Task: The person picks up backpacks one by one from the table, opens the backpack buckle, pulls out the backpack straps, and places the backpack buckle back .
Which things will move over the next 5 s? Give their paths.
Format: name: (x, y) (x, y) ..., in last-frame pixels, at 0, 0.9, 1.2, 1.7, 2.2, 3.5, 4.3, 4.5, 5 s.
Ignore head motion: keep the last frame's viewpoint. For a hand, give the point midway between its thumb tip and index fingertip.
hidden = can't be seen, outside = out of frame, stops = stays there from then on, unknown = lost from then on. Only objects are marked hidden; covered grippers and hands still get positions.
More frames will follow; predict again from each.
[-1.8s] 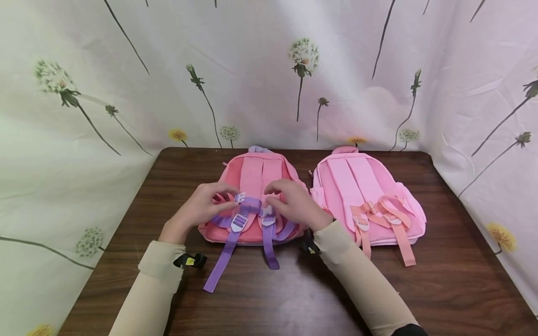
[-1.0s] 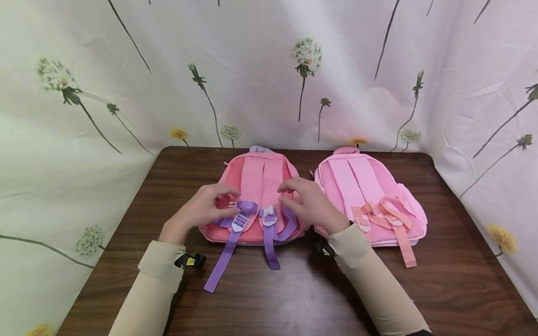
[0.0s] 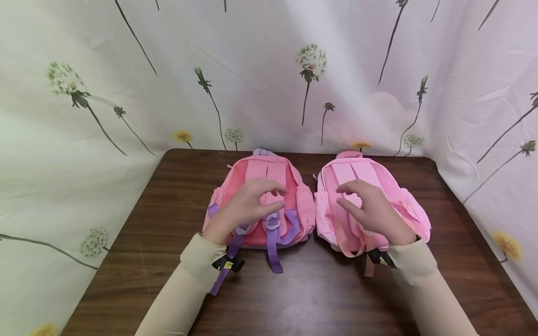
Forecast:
left hand: (275, 199) (321, 217) (328, 218) (334, 214) (349, 213) (358, 216) (362, 216) stops
right hand: (326, 197) (365, 200) (361, 209) (360, 213) (360, 212) (362, 209) stops

